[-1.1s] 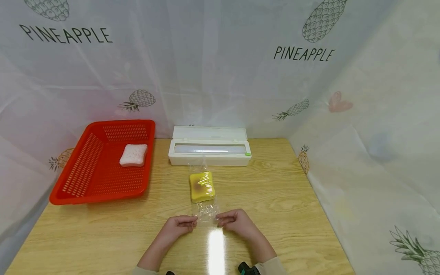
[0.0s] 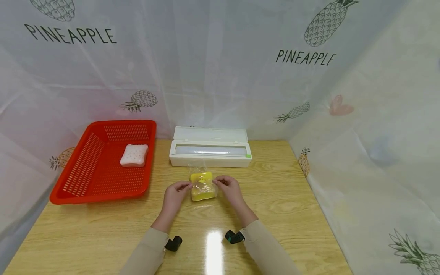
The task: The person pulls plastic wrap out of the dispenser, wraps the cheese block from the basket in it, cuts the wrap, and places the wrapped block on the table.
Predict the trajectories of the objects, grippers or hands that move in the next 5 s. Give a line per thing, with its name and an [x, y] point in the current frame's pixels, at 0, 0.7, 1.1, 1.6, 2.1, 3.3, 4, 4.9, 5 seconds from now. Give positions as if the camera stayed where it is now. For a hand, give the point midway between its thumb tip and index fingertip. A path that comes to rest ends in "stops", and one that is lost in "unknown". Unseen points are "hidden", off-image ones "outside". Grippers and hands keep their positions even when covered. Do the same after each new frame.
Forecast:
yellow cheese block in plastic wrap: [202, 186] [204, 185] [204, 187] [203, 187] [203, 188] [201, 190] [200, 192] [205, 202] [206, 197]
right hand: [214, 183] [213, 180] [215, 184] [209, 185] [213, 186] [207, 204] [215, 200] [210, 194] [213, 190]

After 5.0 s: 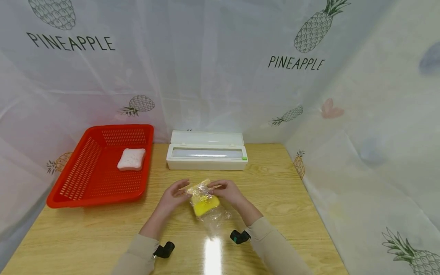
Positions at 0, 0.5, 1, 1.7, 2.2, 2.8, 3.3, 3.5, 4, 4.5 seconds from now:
yellow cheese block in plastic wrap: [203, 199] [208, 184] stops
left hand: [190, 190] [197, 208] [198, 217] [199, 218] [198, 218] [199, 220] [200, 221] [199, 219] [202, 204] [201, 181]
right hand: [209, 192] [216, 181] [217, 179] [220, 185] [218, 209] [218, 223] [218, 224] [219, 220] [221, 205] [219, 182]

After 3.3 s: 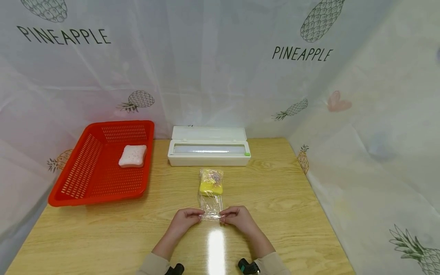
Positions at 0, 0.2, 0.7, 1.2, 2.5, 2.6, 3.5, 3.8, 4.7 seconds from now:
left hand: [203, 219] [202, 216] [204, 201] [203, 179] [204, 181] [205, 182] [205, 183] [205, 179] [202, 187]
right hand: [221, 221] [222, 218] [224, 202] [222, 179] [216, 181] [215, 181] [214, 184] [217, 177] [213, 178]

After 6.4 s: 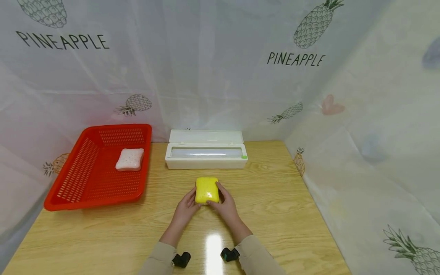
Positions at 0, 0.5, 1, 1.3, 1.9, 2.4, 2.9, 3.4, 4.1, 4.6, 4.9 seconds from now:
yellow cheese block in plastic wrap: [207, 191] [210, 190] [231, 184] [246, 185] [271, 180] [279, 180] stops
left hand: [198, 198] [201, 196] [223, 192] [238, 192] [250, 193] [240, 192] [222, 183] [194, 170] [176, 156] [175, 152] [175, 152]
right hand: [212, 193] [215, 194] [236, 189] [252, 189] [279, 184] [288, 183] [285, 177] [260, 165] [231, 156] [225, 157] [226, 156]

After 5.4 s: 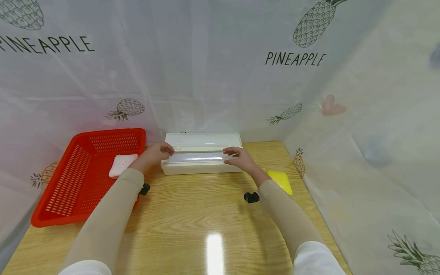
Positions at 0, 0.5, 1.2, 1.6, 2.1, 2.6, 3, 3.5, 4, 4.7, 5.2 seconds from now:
clear plastic wrap sheet: hidden hidden hidden [203, 155] [204, 155] [204, 151] [204, 146] [204, 141] [203, 136] [203, 131] [204, 129]
left hand: [170, 155] [170, 154] [170, 153] [170, 155] [171, 153] [171, 148] [170, 142] [168, 134] [165, 123] [162, 109] [159, 101]
right hand: [224, 157] [224, 165] [226, 156] [233, 158] [237, 154] [239, 149] [241, 142] [244, 134] [247, 122] [252, 110] [257, 101]

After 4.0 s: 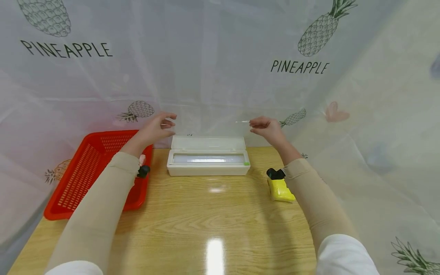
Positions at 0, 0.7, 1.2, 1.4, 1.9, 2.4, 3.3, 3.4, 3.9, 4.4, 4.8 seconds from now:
clear plastic wrap sheet: [210, 137] [210, 133] [212, 130] [212, 129] [215, 126] [216, 132] [216, 166] [215, 171] [214, 192] [213, 201] [212, 204]
left hand: [174, 124] [173, 111] [171, 103] [169, 99] [169, 92] [167, 106] [154, 170] [153, 179] [151, 230] [158, 242] [164, 246]
right hand: [252, 126] [258, 114] [262, 105] [264, 102] [270, 96] [279, 108] [291, 173] [291, 180] [282, 212] [269, 227] [261, 230]

